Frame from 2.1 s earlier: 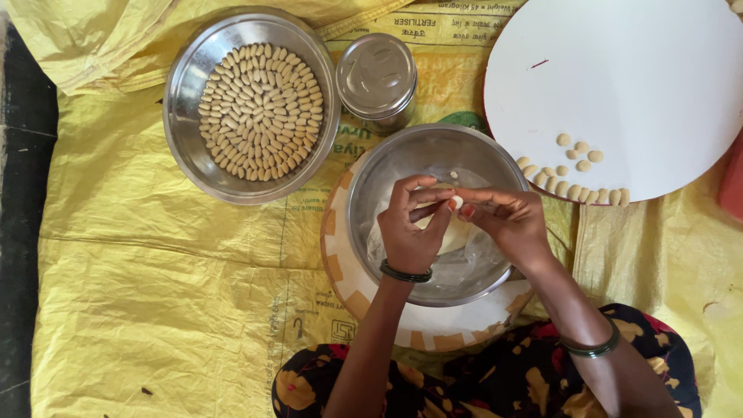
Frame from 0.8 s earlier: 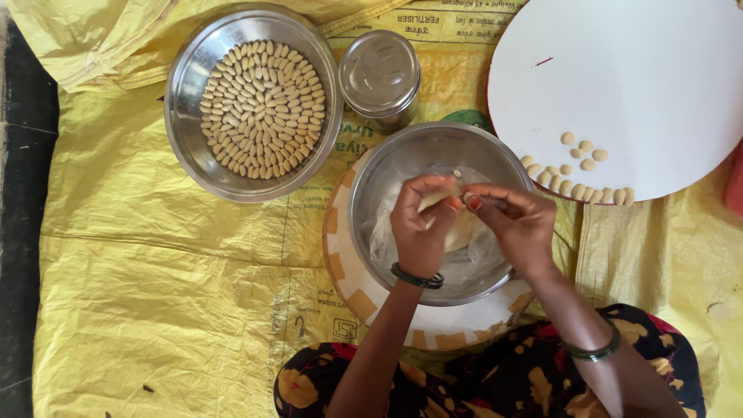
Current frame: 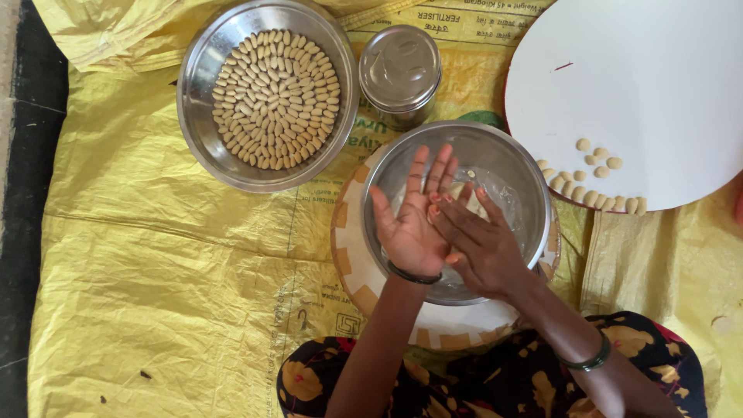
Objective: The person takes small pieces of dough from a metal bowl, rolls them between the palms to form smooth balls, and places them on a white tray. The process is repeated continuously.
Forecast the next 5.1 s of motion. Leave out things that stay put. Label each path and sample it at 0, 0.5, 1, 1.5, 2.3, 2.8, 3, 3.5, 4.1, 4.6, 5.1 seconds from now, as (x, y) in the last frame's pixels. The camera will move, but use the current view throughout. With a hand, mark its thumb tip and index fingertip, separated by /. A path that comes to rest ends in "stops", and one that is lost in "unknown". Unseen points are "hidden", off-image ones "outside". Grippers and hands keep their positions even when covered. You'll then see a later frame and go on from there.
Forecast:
small dough piece: (439, 214) (437, 217) (436, 221) (438, 220) (442, 219) (443, 217) (443, 216) (445, 219) (447, 223) (490, 204) (607, 160)
left hand: (368, 191)/(425, 149) (370, 190)/(433, 149) (368, 193)/(426, 151) (370, 190)/(435, 149) (366, 191)/(425, 149) (370, 189)/(430, 151) (371, 189)/(431, 150) (367, 190)/(428, 149) (372, 187)/(431, 147) (468, 206)/(456, 184) (474, 211)/(476, 193)
right hand: (447, 255)/(433, 212) (450, 270)/(424, 228) (455, 254)/(437, 215) (457, 267)/(432, 223) (456, 258)/(436, 220) (451, 271)/(432, 230) (463, 244)/(451, 207) (467, 261)/(438, 229) (455, 231)/(450, 217) (491, 216)/(482, 199) (607, 156)/(610, 160)

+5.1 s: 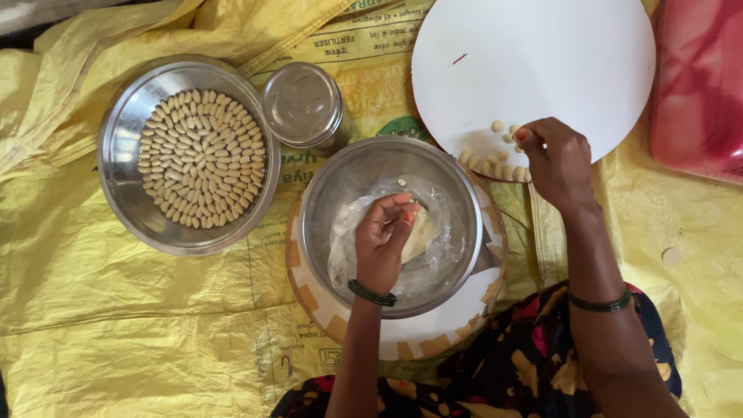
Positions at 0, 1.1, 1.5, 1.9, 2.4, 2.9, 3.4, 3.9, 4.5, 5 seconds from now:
small dough piece: (518, 136) (472, 146) stops
small dough piece: hidden hidden hidden hidden hidden (404, 225) (398, 212) stops
left hand: (409, 217)/(407, 199) (394, 253)/(388, 201) (392, 248)/(385, 200) (389, 249)/(384, 204) (408, 241)/(395, 225) (408, 241)/(393, 213) (383, 215)/(391, 198) (387, 212)/(385, 201) (390, 214)/(387, 202) (396, 220)/(391, 208)
right hand: (517, 132)/(522, 134) (399, 240)/(391, 225) (404, 234)/(390, 226) (403, 236)/(389, 227) (404, 238)/(396, 228) (402, 226)/(398, 221) (412, 217)/(407, 206) (411, 218)/(403, 206) (406, 223)/(396, 205) (405, 229)/(391, 211)

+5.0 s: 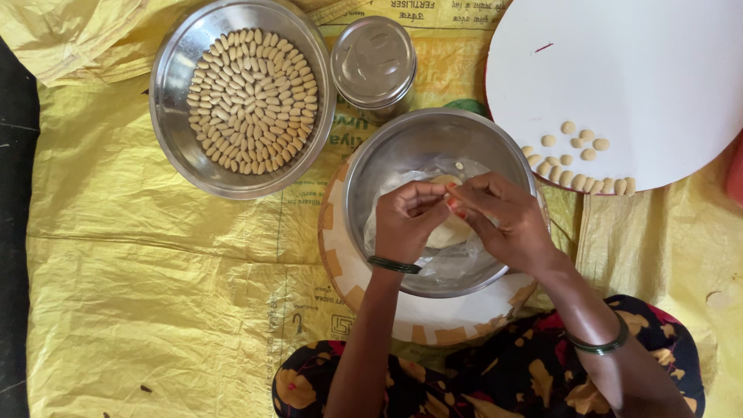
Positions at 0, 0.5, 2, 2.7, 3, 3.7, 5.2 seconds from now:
small dough piece: (450, 193) (463, 198) (487, 182) (469, 200) (474, 198) (467, 196) (462, 198)
left hand: (450, 202)/(446, 189) (452, 203)/(456, 191) (449, 208)/(449, 201) (432, 215)/(429, 207) (447, 203)/(448, 188) (460, 200)/(460, 189) (454, 198)/(437, 178)
right hand: (459, 213)/(450, 192) (470, 203)/(468, 189) (482, 188)/(475, 178) (469, 202)/(462, 192) stops

